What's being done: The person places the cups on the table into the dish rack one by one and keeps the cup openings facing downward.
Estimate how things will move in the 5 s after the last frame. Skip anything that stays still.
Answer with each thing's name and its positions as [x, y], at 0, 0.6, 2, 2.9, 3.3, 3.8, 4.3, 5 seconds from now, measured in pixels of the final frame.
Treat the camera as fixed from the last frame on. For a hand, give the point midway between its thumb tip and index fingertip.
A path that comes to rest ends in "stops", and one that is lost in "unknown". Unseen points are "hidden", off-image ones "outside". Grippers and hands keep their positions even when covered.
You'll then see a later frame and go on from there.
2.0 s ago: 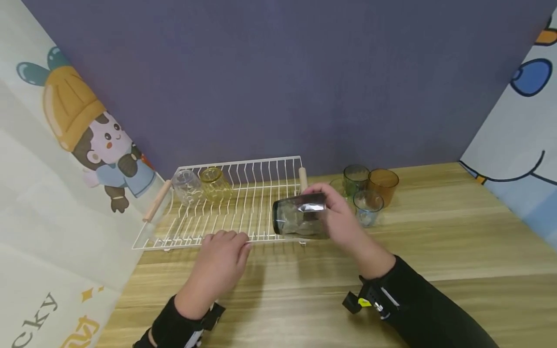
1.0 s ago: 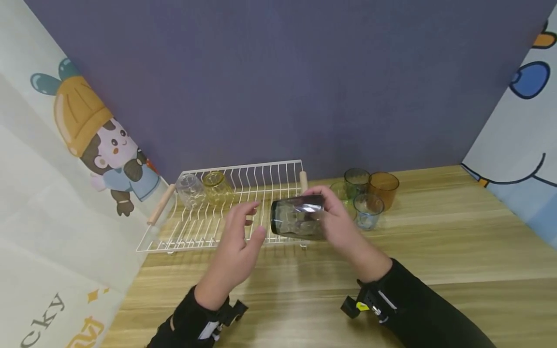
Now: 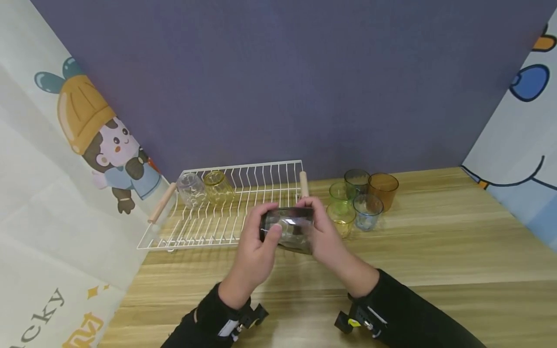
smoky gray faceted glass: [288, 229] [269, 223] [272, 226] [257, 206] [255, 183] [255, 180] [256, 180] [251, 184]
left hand: [282, 216] [260, 213] [265, 215] [248, 194] [249, 169] [258, 167] [264, 169] [257, 174]
right hand: [297, 212] [309, 202] [301, 208] stops

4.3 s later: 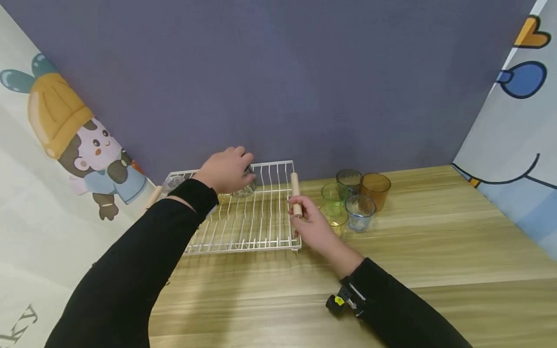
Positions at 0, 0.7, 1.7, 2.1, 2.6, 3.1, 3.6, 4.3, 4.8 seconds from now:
left hand: [253, 171] [247, 175] [248, 175] [223, 153] [242, 189] [251, 228] [248, 239] [242, 247] [243, 251]

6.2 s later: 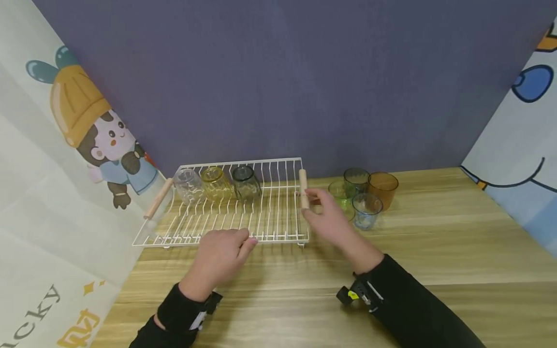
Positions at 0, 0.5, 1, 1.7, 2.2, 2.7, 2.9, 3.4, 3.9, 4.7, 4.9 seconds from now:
amber glass: [382, 189] [382, 189] [382, 189] [377, 194] [379, 189] [381, 184] [384, 178] [363, 172] [326, 193] [299, 218] [299, 220]
right hand: [306, 200] [346, 171] [369, 162] [383, 177] unknown

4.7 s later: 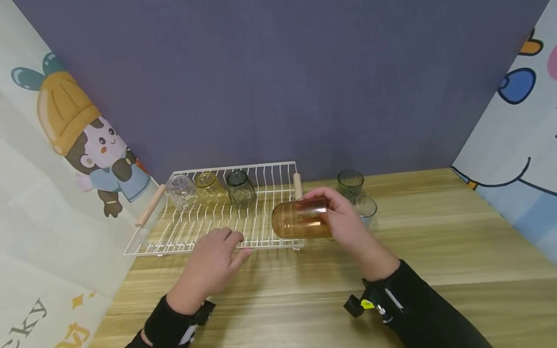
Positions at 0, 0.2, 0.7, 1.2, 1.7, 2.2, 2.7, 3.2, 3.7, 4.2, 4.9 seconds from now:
amber glass: [301, 218] [299, 220] [294, 218] [287, 225] [284, 226] [283, 229] [274, 223] [273, 223] [271, 222] [267, 206] [268, 200]
left hand: [247, 248] [245, 242] [254, 227] [266, 215] [274, 214] [273, 216] [264, 211] [263, 210] [262, 209] [260, 194] [268, 191]
right hand: [312, 206] [309, 206] [308, 207] [300, 210] [299, 216] [299, 215] [307, 208] [310, 206] [305, 213] [301, 215] [297, 216]

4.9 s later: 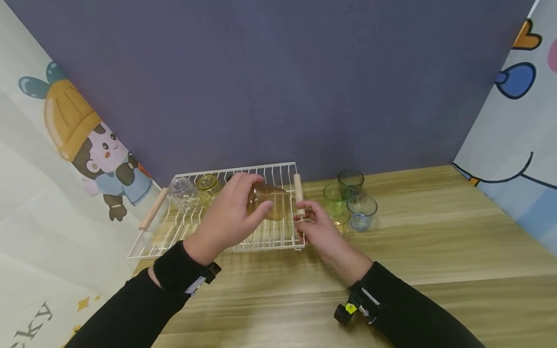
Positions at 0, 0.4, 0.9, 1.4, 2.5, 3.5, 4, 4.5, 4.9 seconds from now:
amber glass: [268, 201] [270, 190] [270, 174] [276, 178] [270, 187] stops
left hand: [268, 192] [271, 183] [277, 166] [287, 171] [284, 178] [239, 174] [201, 202] [212, 246] [219, 250]

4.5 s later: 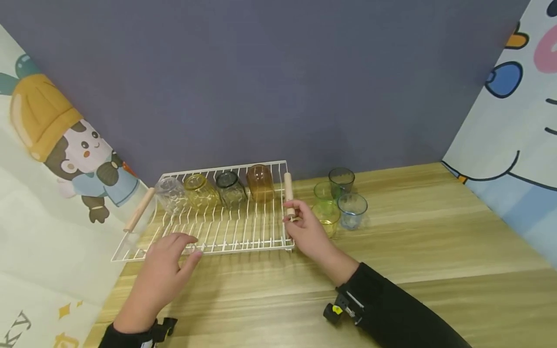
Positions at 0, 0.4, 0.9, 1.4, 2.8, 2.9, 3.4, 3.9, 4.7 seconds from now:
left hand: [199, 248] [206, 252] [211, 259] stops
right hand: [286, 215] [287, 215] [288, 214] [319, 182] [318, 215] [318, 216] [321, 222] [325, 215] [322, 199]

